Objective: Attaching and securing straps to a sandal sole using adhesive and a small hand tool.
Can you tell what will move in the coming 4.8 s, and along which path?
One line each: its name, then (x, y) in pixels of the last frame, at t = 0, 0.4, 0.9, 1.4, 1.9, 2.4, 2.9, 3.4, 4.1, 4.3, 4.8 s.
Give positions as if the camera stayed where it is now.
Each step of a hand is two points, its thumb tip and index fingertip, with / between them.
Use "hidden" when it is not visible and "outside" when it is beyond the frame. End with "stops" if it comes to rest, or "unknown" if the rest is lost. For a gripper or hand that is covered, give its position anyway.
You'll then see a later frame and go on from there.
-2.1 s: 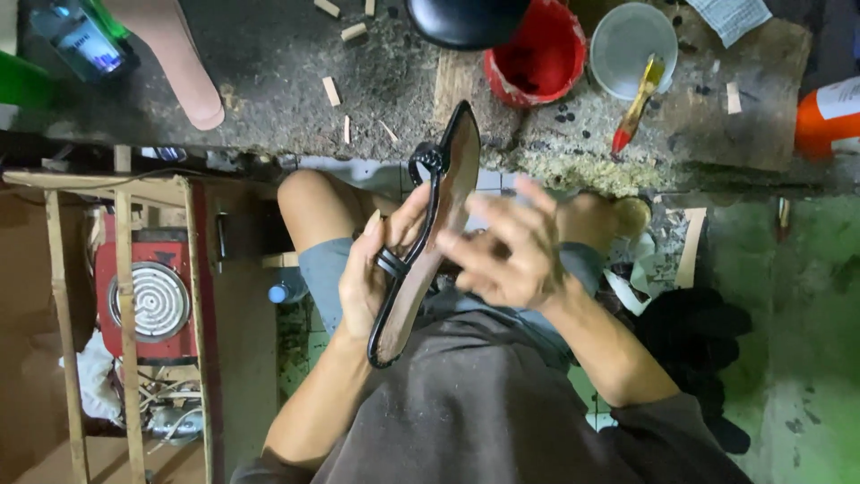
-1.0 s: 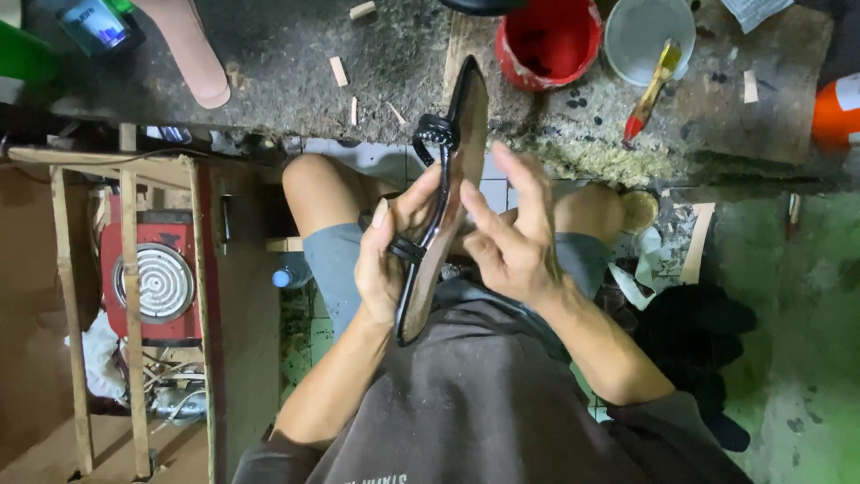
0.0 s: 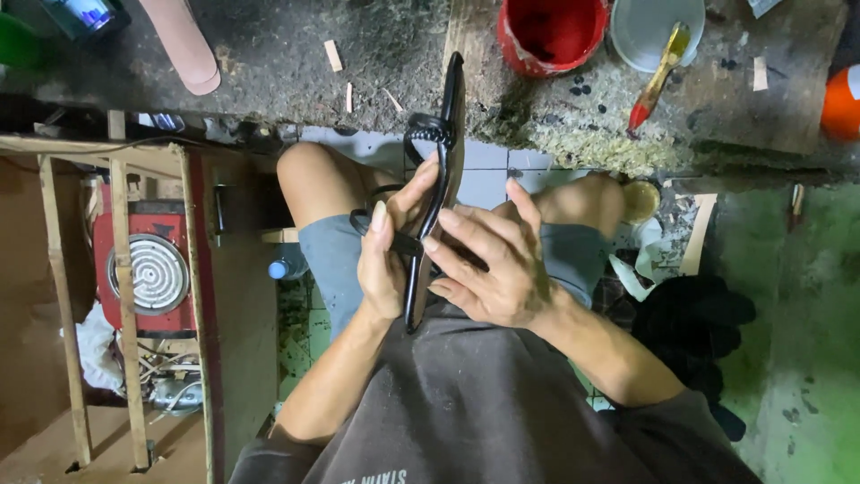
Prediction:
black strappy sandal with tan sole: (439, 196) (448, 190) (444, 191) (445, 193) (444, 207) (445, 217) (433, 221) (405, 190) (440, 171) (443, 174) (447, 173)
left hand: (378, 215)/(433, 171) (374, 220)/(432, 177) (371, 215)/(425, 169) (380, 206)/(437, 164) (383, 200)/(437, 165) (390, 201)/(447, 177) (369, 196)/(432, 171) (339, 183)/(382, 154) (373, 187)/(422, 136) stops
right hand: (434, 284)/(422, 244) (473, 283)/(436, 248) (442, 274)/(444, 212) (458, 274)/(431, 234) (472, 243)/(451, 205) (490, 217)/(465, 176) (464, 249)/(443, 214) (585, 30)/(578, 13) (432, 266)/(414, 223) (428, 271)/(411, 229) (440, 276)/(422, 230)

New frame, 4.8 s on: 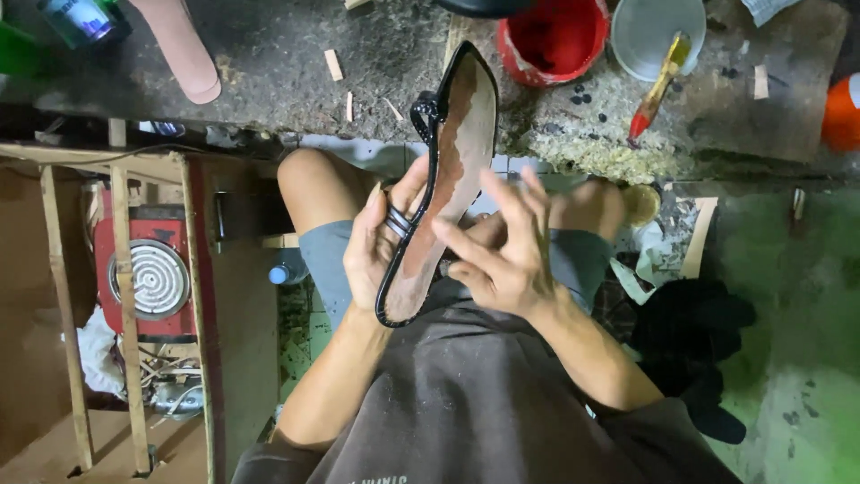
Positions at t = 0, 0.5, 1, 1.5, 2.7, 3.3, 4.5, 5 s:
black strappy sandal with tan sole: (447, 186) (439, 191) (413, 191) (435, 173) (472, 181) (461, 183) (407, 175) (442, 173)
left hand: (377, 200)/(424, 152) (373, 196)/(423, 157) (342, 185)/(384, 159) (328, 197)/(398, 134) (347, 218)/(417, 150) (344, 212)/(411, 146) (310, 213)/(365, 154) (338, 220)/(393, 145)
right hand: (441, 289)/(422, 243) (419, 299)/(406, 253) (561, 27)/outside (429, 289)/(407, 242) (450, 288)/(426, 244) (432, 309)/(410, 268) (563, 132)/(525, 107) (434, 314)/(399, 261)

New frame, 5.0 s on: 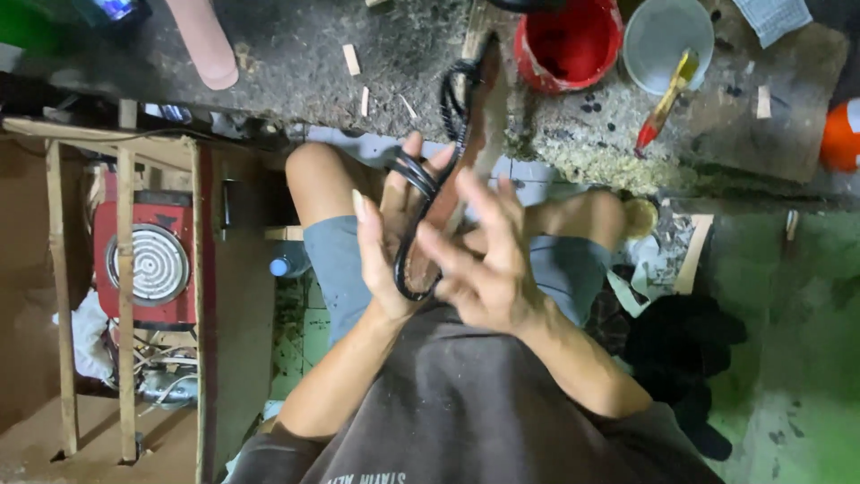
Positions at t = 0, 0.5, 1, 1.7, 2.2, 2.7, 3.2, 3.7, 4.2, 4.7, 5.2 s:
black strappy sandal with tan sole: (460, 168) (481, 188) (477, 213) (466, 248) (465, 255) (487, 294) (466, 258) (466, 235) (468, 235) (448, 172) (341, 232)
left hand: (356, 207)/(412, 139) (379, 194)/(453, 150) (412, 173)/(482, 171) (461, 181)/(483, 231) (460, 181)/(494, 227) (461, 177)/(497, 221) (456, 171)/(494, 212) (463, 170)/(493, 199) (418, 165)/(463, 197) (364, 183)/(392, 167) (280, 187)/(305, 184)
right hand: (445, 304)/(414, 250) (438, 313)/(410, 267) (454, 314)/(430, 257) (449, 295)/(426, 250) (443, 300)/(430, 234) (455, 294)/(429, 249) (455, 308)/(421, 269) (473, 276)/(449, 220) (497, 317)/(459, 272) (511, 213)/(517, 206) (558, 91)/(546, 47)

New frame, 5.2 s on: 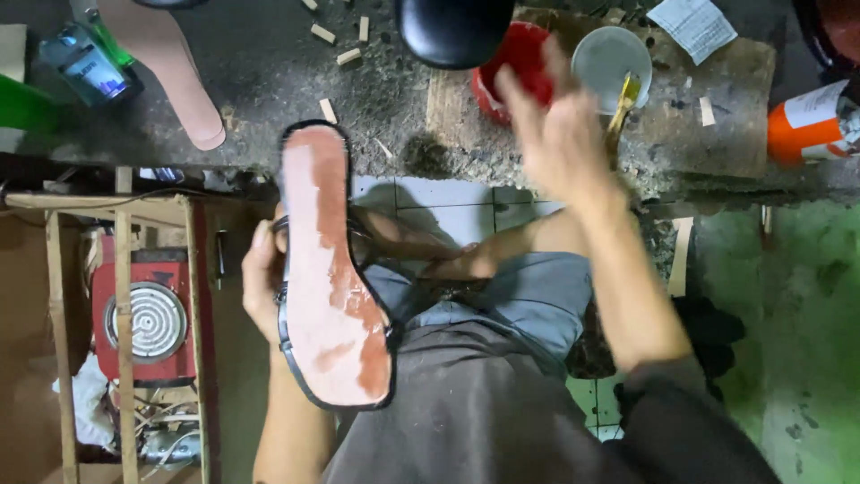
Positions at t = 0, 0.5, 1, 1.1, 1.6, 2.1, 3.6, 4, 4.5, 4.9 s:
black strappy sandal with tan sole: (327, 266) (389, 286) (414, 293) (414, 294) (415, 292) (419, 287) (418, 283) (422, 285) (416, 299) (402, 300)
left hand: (267, 231)/(290, 225) (345, 251)/(354, 275) (381, 270)/(383, 290) (380, 270)/(383, 290) (390, 263)/(390, 285) (397, 259)/(396, 282) (408, 261)/(407, 282) (407, 260)/(407, 285) (385, 263)/(386, 283) (376, 247)/(379, 267)
right hand: (512, 119)/(493, 83) (525, 191)/(492, 181) (443, 274)/(427, 229) (448, 260)/(434, 216) (454, 264)/(437, 226) (445, 281)/(428, 250) (453, 290)/(422, 263) (448, 289)/(423, 264) (447, 271)/(433, 226) (444, 298)/(422, 268)

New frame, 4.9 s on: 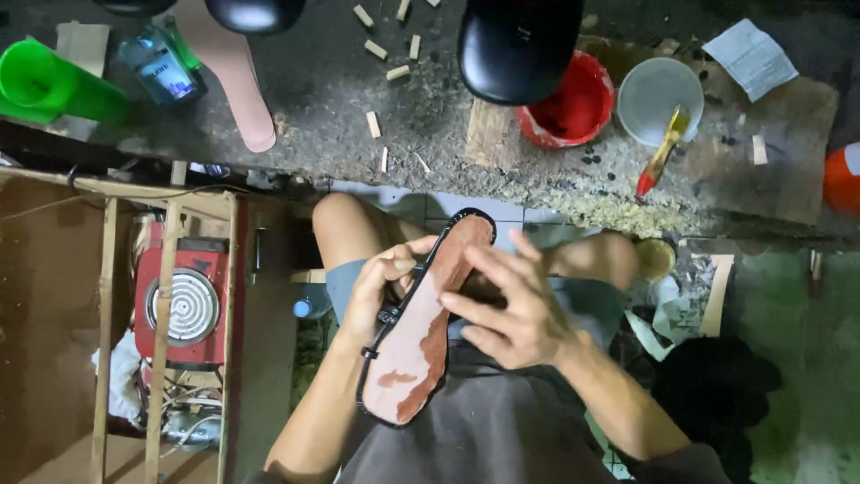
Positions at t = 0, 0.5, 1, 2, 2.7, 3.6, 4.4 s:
black strappy sandal with tan sole: (425, 316) (461, 303) (457, 278) (433, 276) (451, 282) (457, 282) (455, 276)
left hand: (405, 261)/(406, 281) (418, 272)/(430, 280) (409, 269)/(423, 268) (379, 288)/(386, 286) (393, 304)/(398, 298) (412, 307)/(410, 305) (420, 306)/(412, 308)
right hand: (467, 320)/(449, 288) (536, 239)/(526, 234) (539, 208)/(528, 214) (518, 263)/(491, 222) (488, 311)/(463, 262) (474, 302)/(459, 265) (478, 300)/(465, 259)

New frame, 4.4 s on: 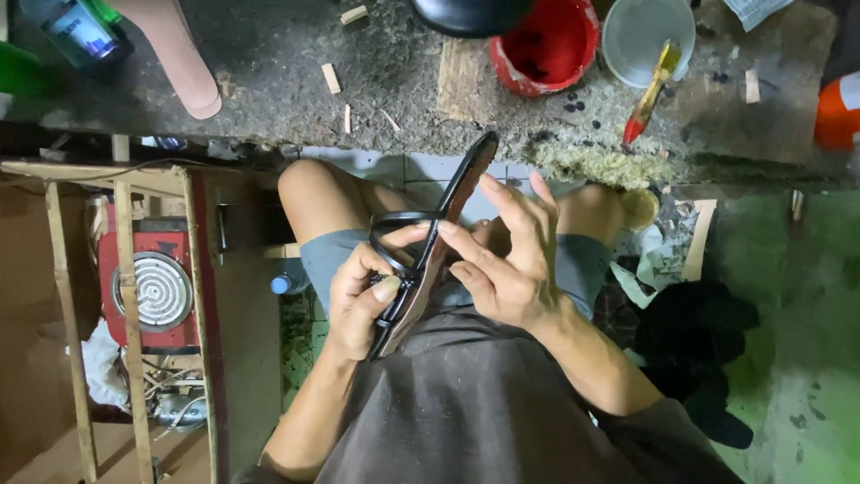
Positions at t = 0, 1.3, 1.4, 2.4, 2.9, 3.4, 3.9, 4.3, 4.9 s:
black strappy sandal with tan sole: (430, 247) (420, 237) (421, 233) (424, 252) (427, 236) (426, 232) (424, 234) (422, 235) (417, 223)
left hand: (394, 283)/(386, 285) (363, 283)/(364, 272) (368, 284)/(368, 274) (381, 297)/(381, 292) (386, 268)/(388, 267) (379, 249)/(384, 245) (386, 247)/(388, 239) (373, 244)/(382, 243) (367, 233)/(376, 228)
right hand: (456, 272)/(439, 229) (451, 305)/(419, 263) (444, 289)/(418, 240) (458, 291)/(429, 245) (427, 320)/(408, 281) (450, 273)/(420, 246) (414, 314)/(401, 266) (496, 161)/(487, 125) (488, 328)/(436, 304)

